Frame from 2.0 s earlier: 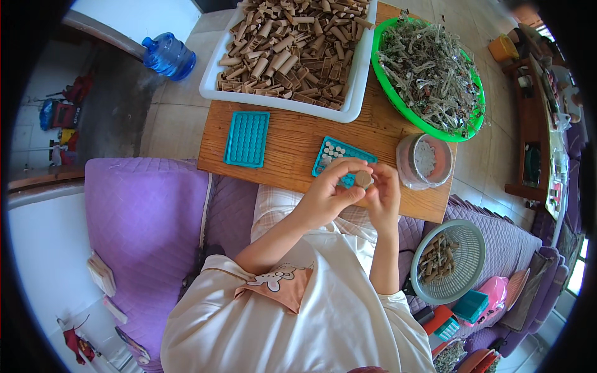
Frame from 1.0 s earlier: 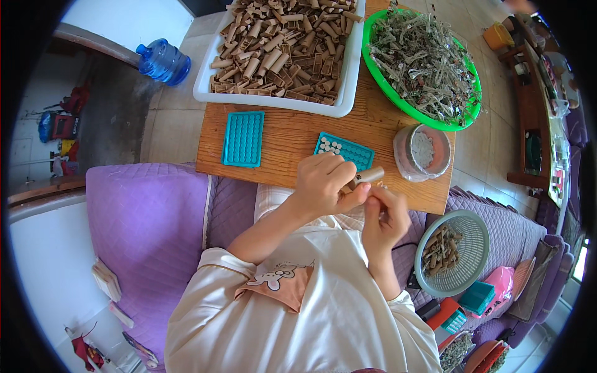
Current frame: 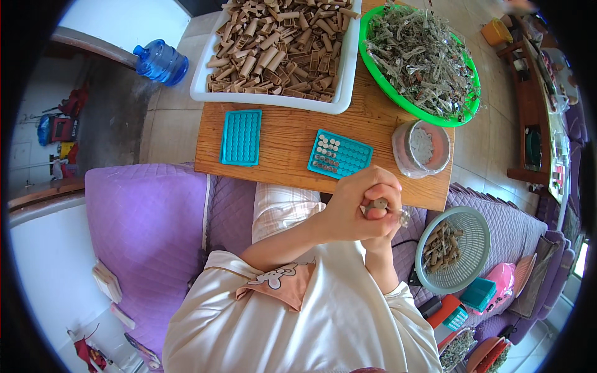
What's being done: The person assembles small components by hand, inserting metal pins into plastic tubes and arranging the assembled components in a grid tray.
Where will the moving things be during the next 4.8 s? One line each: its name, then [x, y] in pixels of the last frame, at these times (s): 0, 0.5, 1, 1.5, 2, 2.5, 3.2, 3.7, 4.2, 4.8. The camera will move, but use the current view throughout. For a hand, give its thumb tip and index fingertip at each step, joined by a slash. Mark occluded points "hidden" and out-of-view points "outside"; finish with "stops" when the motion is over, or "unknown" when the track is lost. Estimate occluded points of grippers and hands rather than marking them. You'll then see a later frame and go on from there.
silver LED wire bundle: hidden hidden hidden hidden [472, 60] [483, 78] [396, 118] [351, 147] [361, 152] [372, 162]
silver LED wire bundle: hidden hidden hidden hidden hidden hidden [370, 103] [319, 145] [331, 168] [328, 166]
left hand: [391, 220]/[396, 187] [354, 192]/[352, 163] [363, 214]/[367, 193] [339, 215]/[340, 199] [340, 210]/[341, 194] [344, 213]/[346, 196] [351, 155]/[364, 137] [334, 151]/[339, 139] [350, 169]/[347, 158] [347, 169]/[347, 157]
right hand: [375, 213]/[369, 194] [462, 240]/[470, 236] [463, 118]/[465, 108] [410, 80]/[415, 77] [479, 47]/[477, 48] [502, 72]/[496, 68] [454, 115]/[439, 108] [374, 201]/[375, 176] [385, 195]/[365, 162] [376, 158]/[376, 144]

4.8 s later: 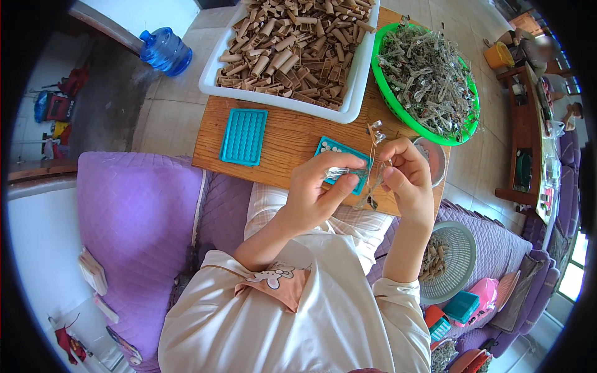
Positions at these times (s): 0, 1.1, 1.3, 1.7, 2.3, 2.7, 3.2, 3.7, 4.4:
silver LED wire bundle: [381, 173] [377, 171] [377, 180] [410, 149] [401, 154] [422, 155] [433, 162] [374, 159] [300, 147]
silver LED wire bundle: [339, 173] [348, 154] [351, 158] [355, 160] [355, 159] [364, 161] [373, 130] [369, 114] [369, 114]
left hand: [356, 177]/[357, 166] [358, 161]/[363, 155] [363, 169]/[368, 162] [368, 168]/[371, 162] [363, 167]/[369, 160] [371, 173]/[368, 165] [385, 139]/[370, 111] [356, 163]/[361, 150] [295, 147]/[291, 134]
right hand: [384, 169]/[385, 157] [381, 189]/[380, 176] [382, 184]/[381, 174] [387, 182]/[397, 175] [400, 166]/[406, 170] [417, 157]/[419, 164] [439, 167]/[441, 174] [386, 159]/[390, 157] [338, 67]/[336, 62]

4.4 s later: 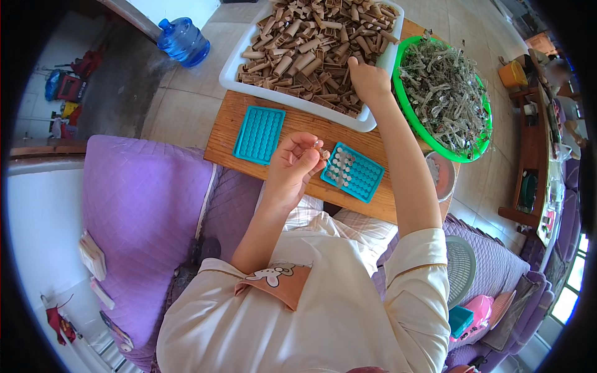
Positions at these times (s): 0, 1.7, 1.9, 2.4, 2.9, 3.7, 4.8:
silver LED wire bundle: [320, 152] [342, 164] [342, 167] [342, 174] [343, 180] hidden hidden
brown plastic half-shell base: hidden [348, 163] [338, 165] [339, 164] [336, 160] [341, 161] [314, 165]
left hand: [315, 152]/[312, 138] [336, 165]/[325, 140] [338, 169]/[344, 144] [344, 172]/[349, 153] [332, 160]/[338, 147] [337, 162]/[345, 149] [314, 161]/[320, 146]
right hand: [360, 76]/[358, 71] [348, 168]/[343, 157] [340, 172]/[338, 160] [343, 173]/[336, 161] [354, 176]/[359, 165] [350, 174]/[359, 151] [359, 170]/[365, 161]

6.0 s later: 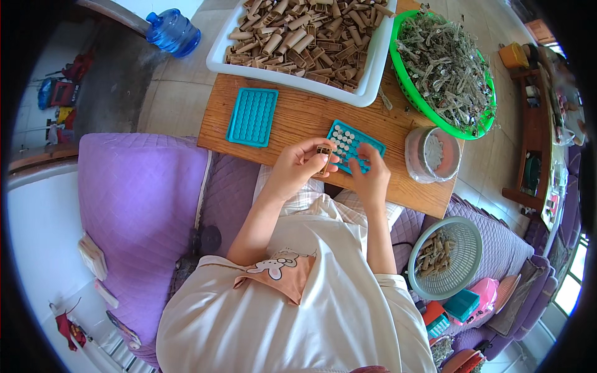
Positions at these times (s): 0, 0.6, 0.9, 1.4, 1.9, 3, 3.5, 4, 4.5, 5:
brown plastic half-shell base: [322, 159] [330, 165] [327, 162] [321, 168] [325, 165] [339, 175] [335, 175] [329, 180] [321, 175] [315, 148]
small silver button batteries: hidden [350, 157] [328, 154] [323, 159] [327, 156] [341, 169] [336, 171] [331, 176] [324, 171] [315, 142]
left hand: [325, 156]/[333, 147] [332, 164]/[339, 152] [331, 161]/[339, 150] [325, 162]/[334, 158] [329, 161]/[337, 153] [343, 176]/[351, 168] [336, 176]/[344, 169] [330, 182]/[339, 174] [324, 177]/[332, 166] [304, 142]/[316, 127]
right hand: [355, 159]/[362, 148] [355, 160]/[359, 154] [343, 164]/[342, 159] [355, 135]/[356, 129] [362, 143]/[362, 135] [349, 168]/[341, 144] [319, 50]/[324, 47] [336, 33]/[331, 23] [337, 24]/[335, 16] [376, 49]/[356, 39]

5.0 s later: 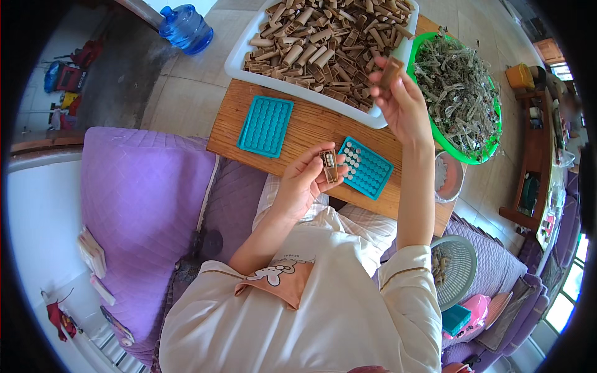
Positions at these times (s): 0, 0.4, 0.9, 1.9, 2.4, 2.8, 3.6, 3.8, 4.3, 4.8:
silver LED wire bundle: hidden hidden hidden [338, 151] [336, 173] [348, 184] [381, 189] [379, 184] [369, 184] [362, 184]
brown plastic half-shell base: [329, 165] [336, 164] [348, 178] [357, 186] [369, 201] [382, 215] [393, 230] [393, 217] [380, 182] [346, 157]
brown plastic half-shell cover: [390, 76] [390, 158] [361, 181] [358, 178] [370, 196] [384, 209] [397, 226] [397, 214] [383, 181] [349, 155]
left hand: [319, 159]/[331, 145] [325, 166]/[330, 141] [349, 190]/[354, 161] [365, 199]/[367, 167] [378, 220]/[380, 193] [385, 239]/[392, 194] [399, 240]/[409, 220] [405, 232]/[407, 206] [381, 178]/[389, 174] [335, 149]/[348, 142]
right hand: [397, 75]/[378, 62] [391, 169]/[380, 147] [354, 194]/[365, 175] [347, 192]/[359, 185] [347, 209]/[351, 206] [367, 221]/[373, 197] [373, 237]/[383, 214] [384, 232]/[392, 201] [398, 187]/[407, 164] [439, 170]/[441, 159]

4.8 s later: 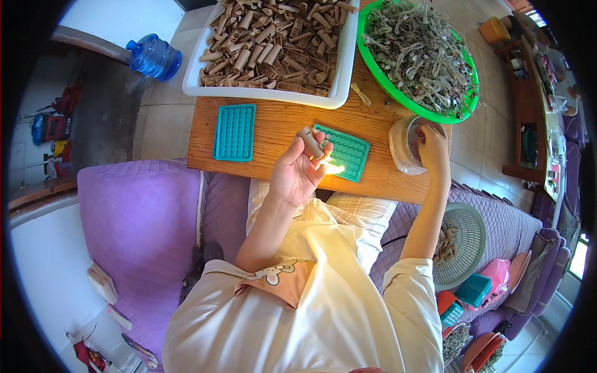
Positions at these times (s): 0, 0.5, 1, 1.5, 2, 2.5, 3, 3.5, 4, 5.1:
silver LED wire bundle: [333, 168] [329, 180] [334, 201] hidden hidden hidden hidden hidden hidden hidden
silver LED wire bundle: [362, 95] [362, 95] [362, 95] [362, 95] [362, 95] [362, 95] [362, 95] [362, 95] [362, 95] [288, 154]
brown plastic half-shell base: [310, 145] [310, 149] [320, 155] [334, 171] [337, 174] [341, 171] [382, 188] [468, 233] hidden hidden
brown plastic half-shell cover: [312, 142] [313, 147] [323, 154] [338, 171] [340, 174] [344, 171] [384, 187] [469, 233] hidden hidden
left hand: [296, 139]/[310, 130] [298, 140]/[316, 135] [307, 146]/[329, 147] [326, 157]/[345, 162] [334, 163]/[345, 166] [340, 167]/[350, 169] [381, 188]/[381, 196] [430, 175]/[430, 170] [384, 112]/[386, 108] [288, 147]/[283, 140]
right hand: [421, 138]/[421, 126] [424, 134]/[424, 130] [434, 138]/[433, 136] [359, 158]/[361, 154] [354, 166]/[357, 165] [354, 169]/[354, 166] [387, 195]/[388, 191] [461, 234]/[466, 229] [457, 229]/[466, 226] [324, 61]/[325, 61]

